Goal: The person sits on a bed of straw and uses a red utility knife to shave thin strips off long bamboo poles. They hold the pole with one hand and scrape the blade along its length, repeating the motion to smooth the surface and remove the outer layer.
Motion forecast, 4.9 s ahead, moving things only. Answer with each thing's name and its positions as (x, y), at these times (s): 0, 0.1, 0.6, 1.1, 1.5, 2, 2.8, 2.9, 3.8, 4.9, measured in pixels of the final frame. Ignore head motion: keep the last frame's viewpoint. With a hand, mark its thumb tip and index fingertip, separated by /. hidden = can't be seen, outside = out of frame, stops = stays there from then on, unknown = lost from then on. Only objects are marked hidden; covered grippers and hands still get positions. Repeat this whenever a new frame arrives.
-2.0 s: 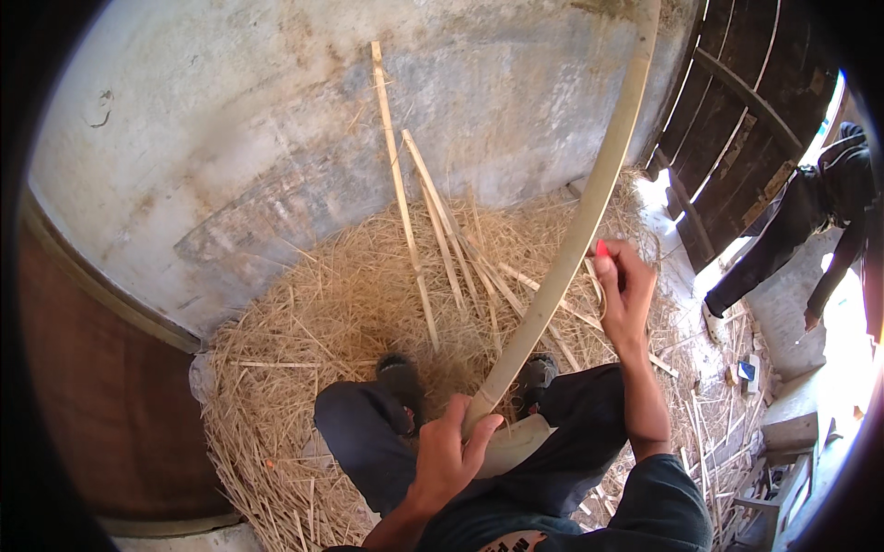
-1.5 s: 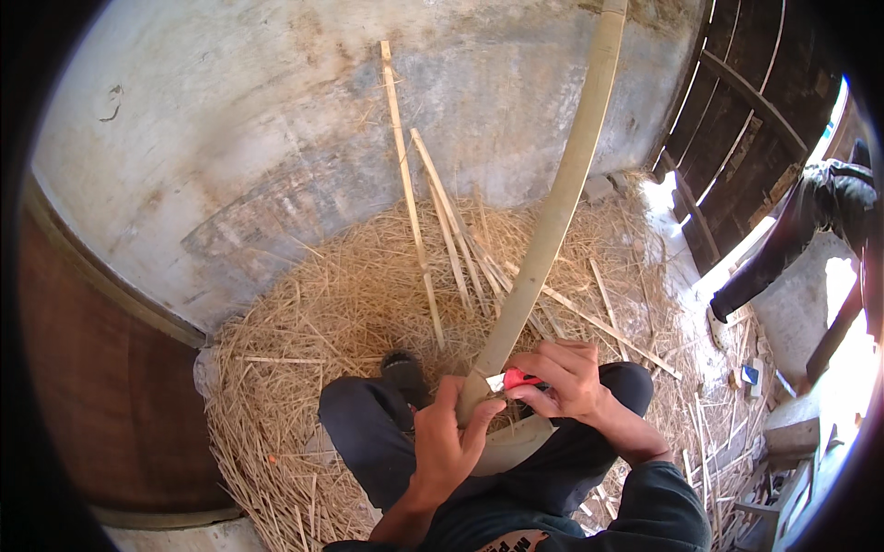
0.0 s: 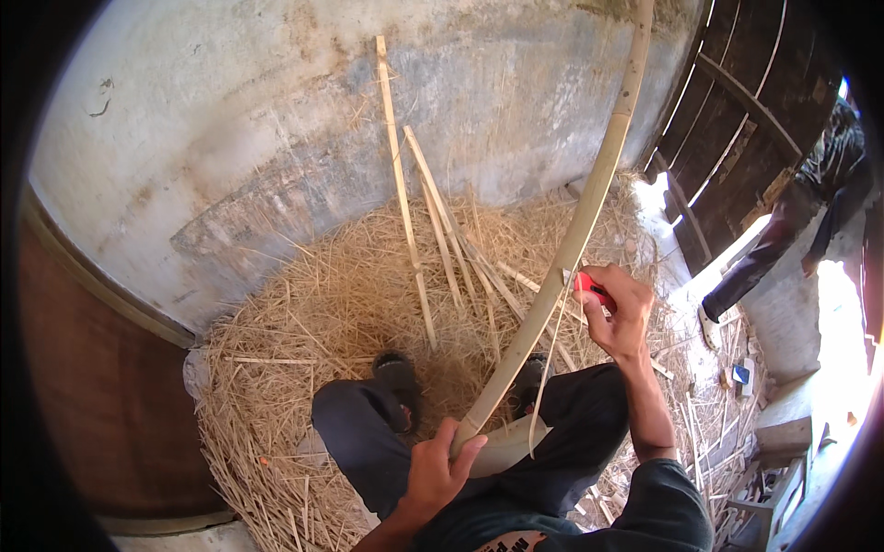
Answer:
long split bamboo strip: (569, 257) (566, 262) (550, 273) (519, 273) (527, 223) (558, 227) (540, 215) (540, 212) (542, 207) (560, 231)
red utility knife: (591, 287) (598, 273) (610, 199) (590, 228) (572, 252) (581, 264) (520, 381) (512, 385) (506, 384) (559, 307)
left hand: (484, 437)/(462, 440) (479, 442)/(457, 444) (461, 461)/(441, 464) (444, 465)/(433, 473) (444, 425)/(456, 447) (463, 404)/(483, 431) (495, 408)/(486, 405) (494, 406)/(487, 401) (492, 404)/(475, 405) (479, 430)/(475, 425)
right hand: (575, 289)/(582, 274) (583, 275)/(589, 261) (599, 199)/(605, 193) (602, 211)/(604, 219) (550, 253)/(535, 243) (544, 265)/(541, 237) (509, 396)/(516, 364) (504, 402)/(509, 368) (500, 399)/(506, 368) (535, 326)/(544, 304)

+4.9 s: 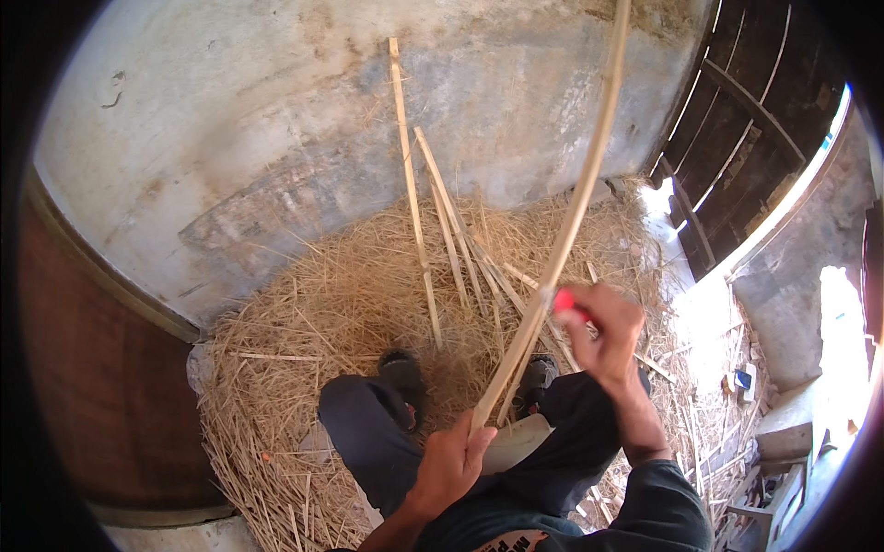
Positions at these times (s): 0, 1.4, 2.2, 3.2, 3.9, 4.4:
long split bamboo strip: (569, 232) (557, 266) (547, 244) (417, 204) (509, 198) (546, 205)
red utility knife: (568, 304) (607, 212) (611, 224) (681, 247) (540, 326) (510, 377)
left hand: (487, 425)/(482, 421) (461, 457)/(457, 456) (460, 430)/(443, 437) (387, 404)/(381, 417) (467, 395)/(457, 396) (504, 397)/(475, 399)
right hand: (544, 322)/(554, 301) (600, 214)/(606, 204) (600, 217)/(592, 213) (675, 224)/(669, 220) (530, 336)/(537, 306) (503, 394)/(507, 360)

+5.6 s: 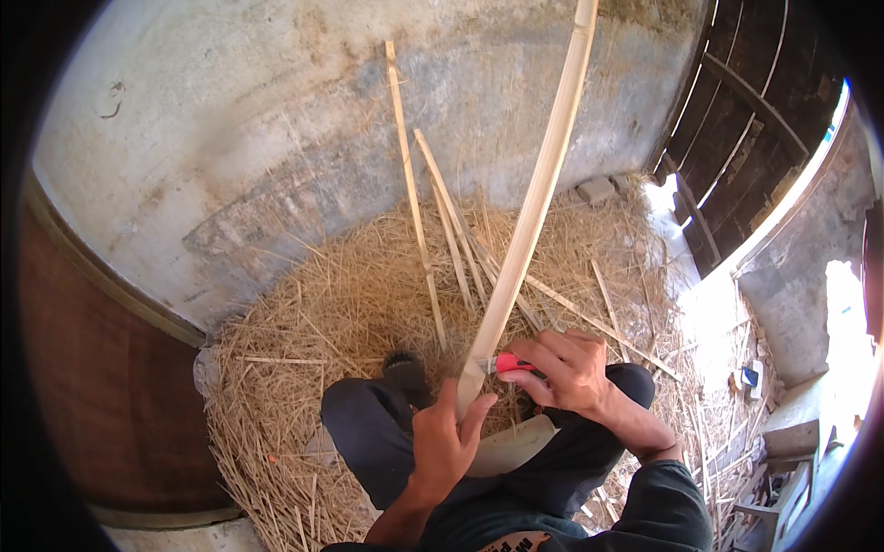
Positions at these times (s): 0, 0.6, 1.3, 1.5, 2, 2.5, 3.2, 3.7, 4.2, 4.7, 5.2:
long split bamboo strip: (537, 207) (545, 213) (570, 215) (566, 214) (575, 257) (573, 285) (540, 229) (537, 220) (542, 218) (541, 218) (552, 227)
red utility knife: (511, 363) (559, 353) (517, 378) (520, 373) (595, 271) (645, 197) (587, 266) (518, 381) (518, 368) (515, 364) (545, 322)
left hand: (491, 394)/(467, 403) (493, 405)/(466, 420) (502, 398)/(476, 408) (502, 398)/(478, 408) (492, 433)/(469, 445) (470, 456)/(452, 465) (482, 417)/(477, 429) (498, 409)/(500, 409) (491, 404)/(490, 401) (481, 407)/(479, 420) (484, 423)/(479, 430)
right hand: (508, 370)/(518, 346) (548, 359)/(556, 339) (510, 393)/(520, 367) (512, 386)/(524, 362) (588, 270)/(594, 262) (638, 196)/(637, 195) (586, 274)/(583, 258) (507, 398)/(514, 365) (507, 387)/(515, 359) (508, 379)/(517, 353) (536, 332)/(544, 314)

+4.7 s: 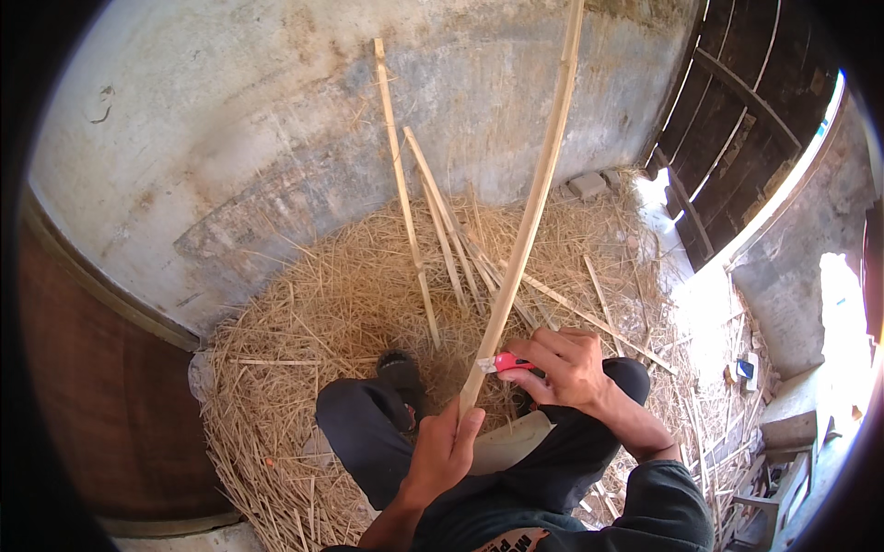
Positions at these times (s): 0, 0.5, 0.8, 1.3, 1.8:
long split bamboo strip: (533, 214) (544, 222) (562, 251) (563, 268) (567, 265)
red utility knife: (510, 362) (539, 319) (593, 248) (615, 194) (614, 192)
left hand: (477, 405)/(475, 418) (479, 421)/(475, 428) (482, 444)/(479, 444) (474, 455)/(472, 454) (471, 455)/(475, 463)
right hand: (503, 376)/(511, 350) (529, 328)/(538, 310) (579, 254)/(585, 244) (608, 197)/(612, 189) (606, 194)/(611, 188)

